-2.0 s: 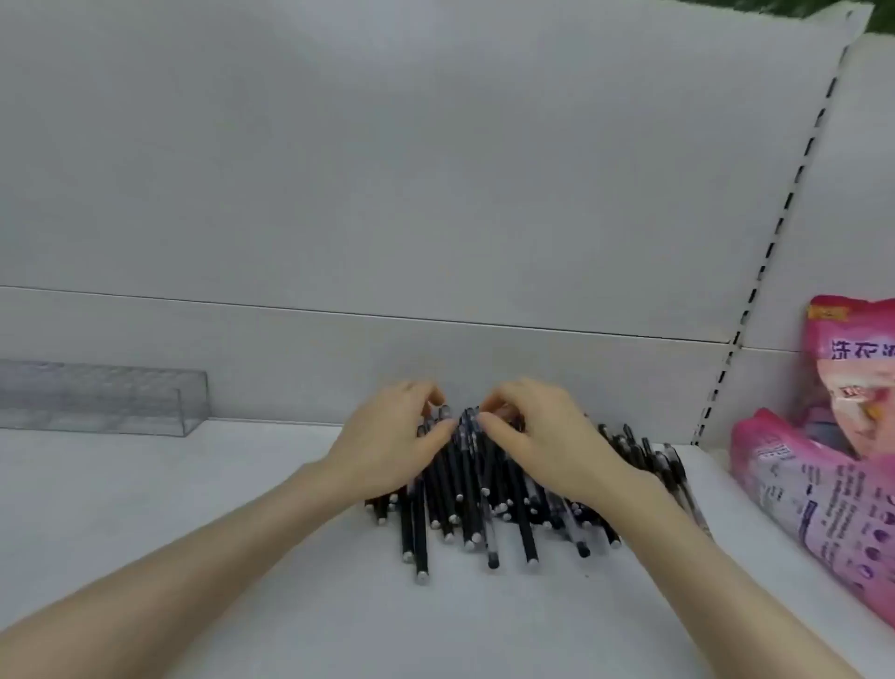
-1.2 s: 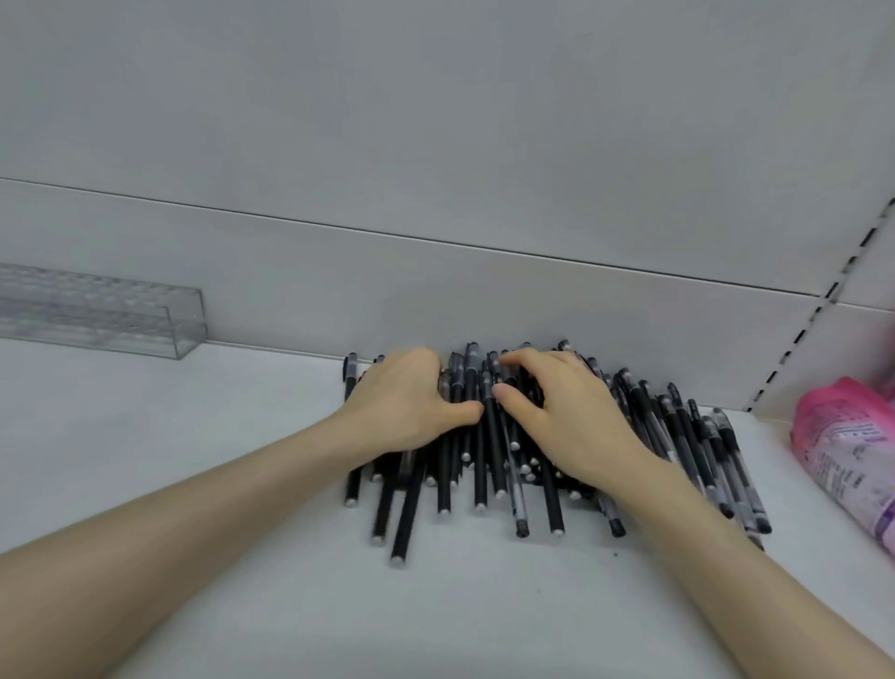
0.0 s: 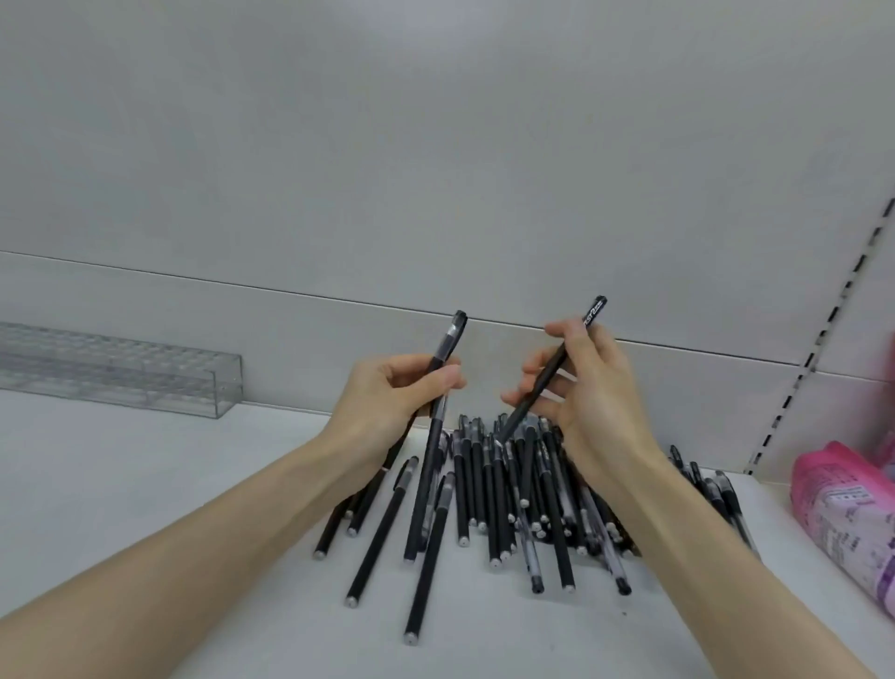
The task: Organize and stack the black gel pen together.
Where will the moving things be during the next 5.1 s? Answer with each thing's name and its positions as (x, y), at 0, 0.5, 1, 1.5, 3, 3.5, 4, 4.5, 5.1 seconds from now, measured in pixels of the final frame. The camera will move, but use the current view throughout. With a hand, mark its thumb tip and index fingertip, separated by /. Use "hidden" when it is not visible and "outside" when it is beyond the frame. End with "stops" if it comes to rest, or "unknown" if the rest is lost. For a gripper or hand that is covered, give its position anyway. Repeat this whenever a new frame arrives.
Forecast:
bunch of black gel pens: (554, 367) (495, 419) (513, 400) (513, 408) (518, 405) (503, 405) (492, 423) (498, 405) (371, 402)
left hand: (458, 370)/(464, 364) (433, 336)/(451, 333) (484, 384)/(466, 395) (418, 457)/(361, 435) (480, 399)/(506, 394) (483, 405)/(477, 423) (503, 428)/(481, 486) (498, 450)/(460, 479) (407, 326)/(410, 306)
right hand: (562, 322)/(540, 333) (473, 385)/(465, 405) (477, 369)/(461, 379) (499, 364)/(479, 374) (475, 364)/(475, 380) (468, 356)/(477, 399) (463, 382)/(451, 390) (468, 356)/(495, 379) (320, 414)/(325, 398)

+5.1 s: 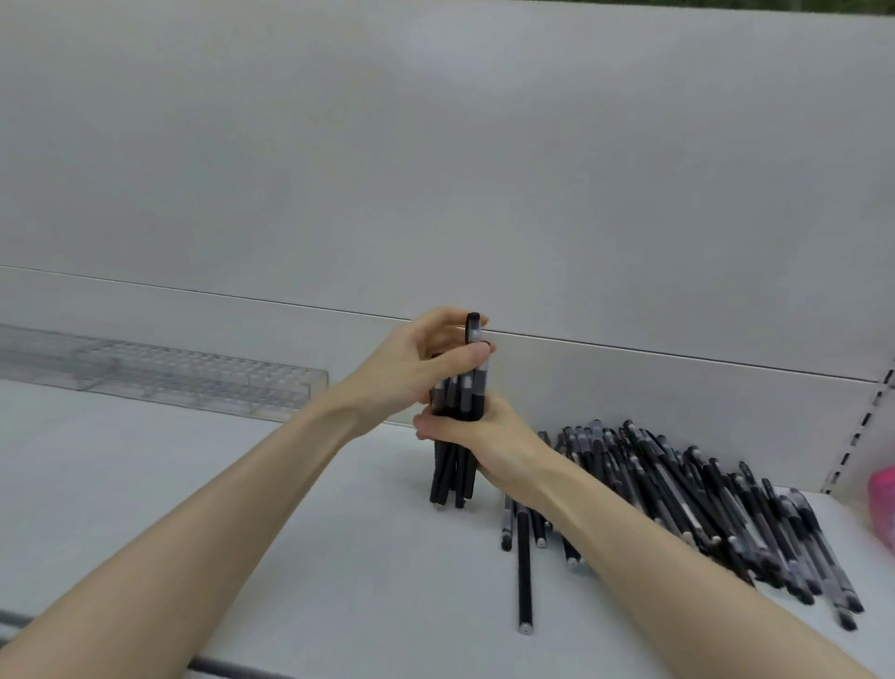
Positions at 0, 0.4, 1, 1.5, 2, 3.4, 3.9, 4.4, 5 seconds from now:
bunch of black gel pens: (459, 413) (454, 426) (637, 409) (642, 424) (650, 426) (655, 426) (601, 419) (576, 462) (562, 481)
left hand: (495, 346)/(492, 328) (493, 365)/(494, 363) (555, 405)/(538, 395) (562, 482)/(520, 456) (587, 496)/(549, 459) (554, 407)/(554, 422) (572, 347)/(589, 367) (578, 450)/(605, 448) (590, 469)/(592, 384)
right hand: (412, 423)/(415, 410) (413, 443)/(419, 441) (579, 396)/(592, 407) (584, 409)/(596, 423) (588, 408)/(597, 417) (591, 409)/(592, 408) (539, 413)/(530, 406) (505, 488)/(503, 461) (502, 523)/(502, 500)

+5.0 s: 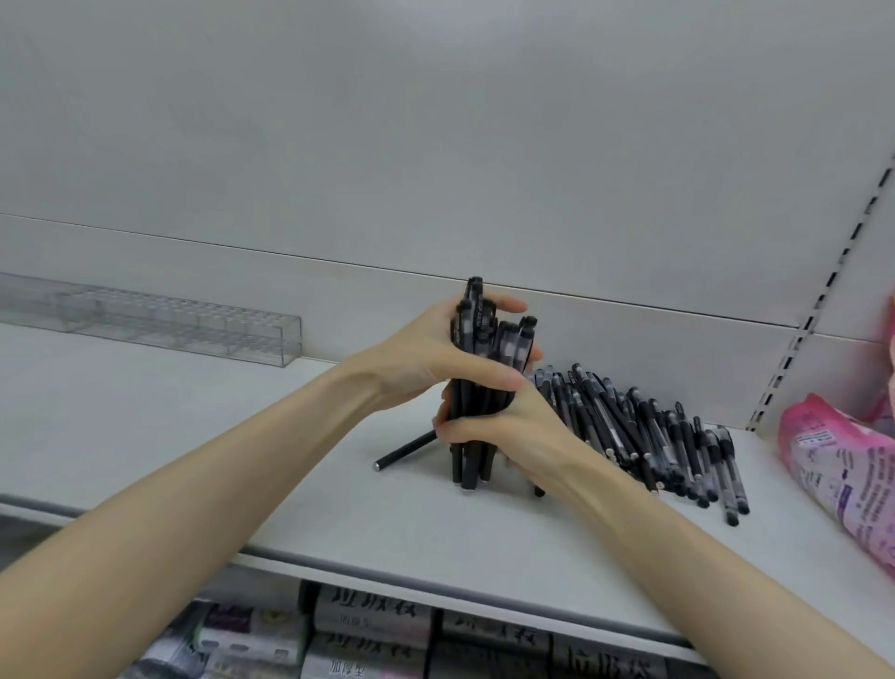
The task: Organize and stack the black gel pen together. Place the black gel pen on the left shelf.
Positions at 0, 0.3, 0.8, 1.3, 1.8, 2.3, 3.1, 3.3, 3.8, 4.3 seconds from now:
bunch of black gel pens: (482, 389) (474, 396) (96, 328) outside outside outside outside outside stops
left hand: (512, 384)/(525, 316) (507, 372)/(506, 348) (174, 281)/(177, 278) outside outside outside outside outside outside outside
right hand: (440, 435)/(441, 415) (424, 434)/(432, 413) (78, 370)/(97, 368) outside outside outside outside outside outside outside

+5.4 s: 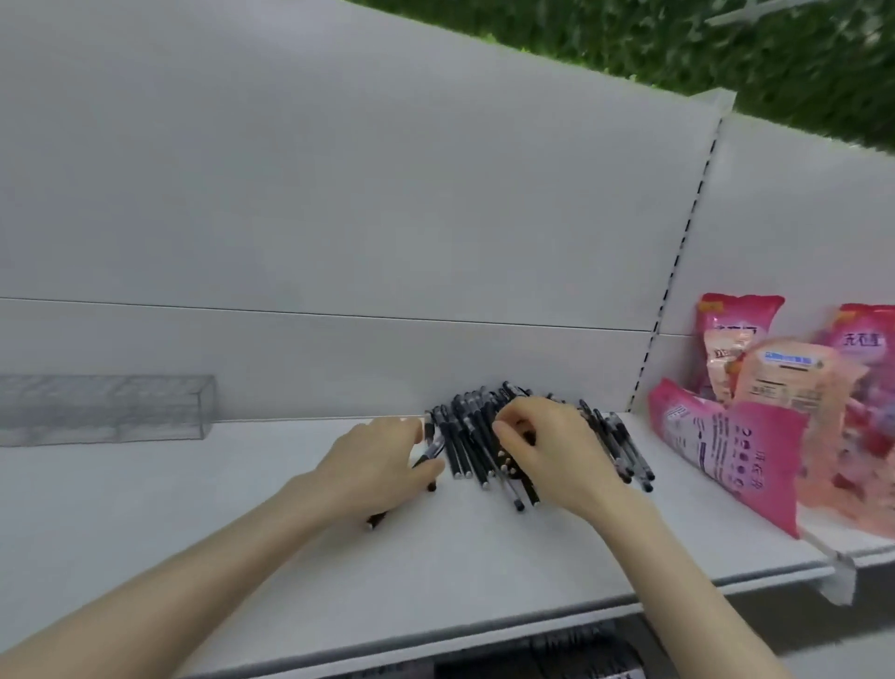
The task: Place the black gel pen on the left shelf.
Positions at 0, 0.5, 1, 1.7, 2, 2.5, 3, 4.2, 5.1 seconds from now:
bunch of black gel pens: hidden hidden hidden (517, 398) (550, 388) (552, 402) (552, 406) (543, 394) (530, 406)
left hand: (439, 452)/(418, 437) (440, 425)/(434, 419) (438, 429)/(407, 414) (508, 408)/(499, 408) (508, 421)/(474, 426) (483, 432)/(478, 432) (485, 421)/(478, 426) (507, 408)/(492, 422) (483, 446)/(467, 431)
right hand: (495, 419)/(492, 425) (485, 432)/(469, 406) (497, 436)/(480, 396) (520, 368)/(509, 382) (551, 354)/(539, 358) (525, 374)/(514, 388) (524, 369)/(512, 393) (531, 353)/(525, 358) (519, 365)/(507, 364)

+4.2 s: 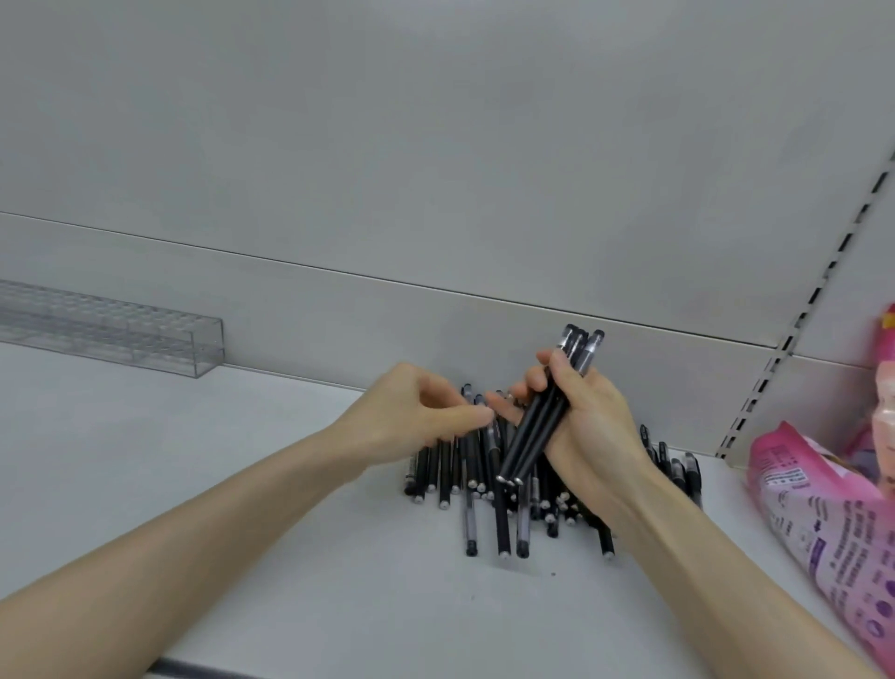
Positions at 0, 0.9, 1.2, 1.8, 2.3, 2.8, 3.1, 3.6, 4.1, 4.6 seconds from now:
bunch of black gel pens: (550, 406) (533, 417) (527, 421) (555, 411) (547, 396) (393, 396) (317, 397) (300, 426) (559, 440) (597, 408)
left hand: (492, 413)/(473, 427) (466, 454)/(445, 431) (452, 445)/(436, 435) (519, 401)/(544, 416) (510, 378)/(545, 426) (356, 393)/(352, 455) (273, 306)/(311, 341) (351, 361)/(361, 347) (482, 388)/(477, 392) (509, 424)/(465, 425)
right hand: (545, 347)/(532, 353) (527, 361)/(513, 357) (521, 368)/(508, 363) (541, 341)/(543, 390) (512, 339)/(531, 381) (355, 325)/(379, 372) (282, 333)/(274, 356) (259, 419)/(264, 438) (505, 406)/(517, 431) (546, 387)/(562, 406)

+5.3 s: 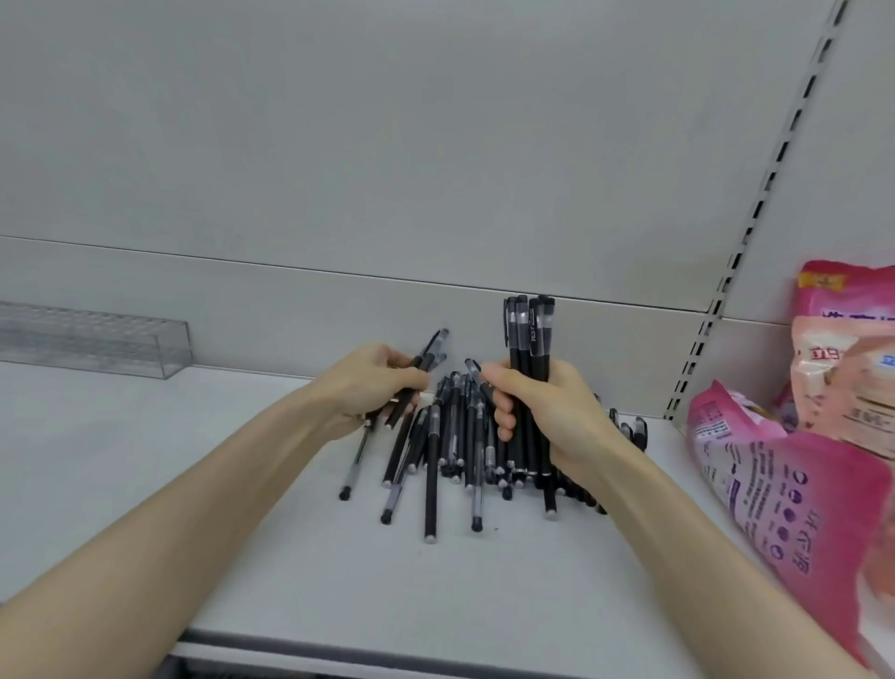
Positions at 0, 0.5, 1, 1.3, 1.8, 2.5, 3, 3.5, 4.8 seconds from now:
bunch of black gel pens: (527, 389) (519, 373) (439, 442) (380, 490) outside outside outside outside outside
left hand: (428, 379)/(429, 386) (477, 397)/(500, 383) (438, 353)/(436, 329) (458, 416)/(453, 360) outside outside outside outside outside
right hand: (481, 367)/(491, 383) (458, 344)/(471, 379) (400, 403)/(405, 426) (332, 477)/(348, 490) outside outside outside outside outside

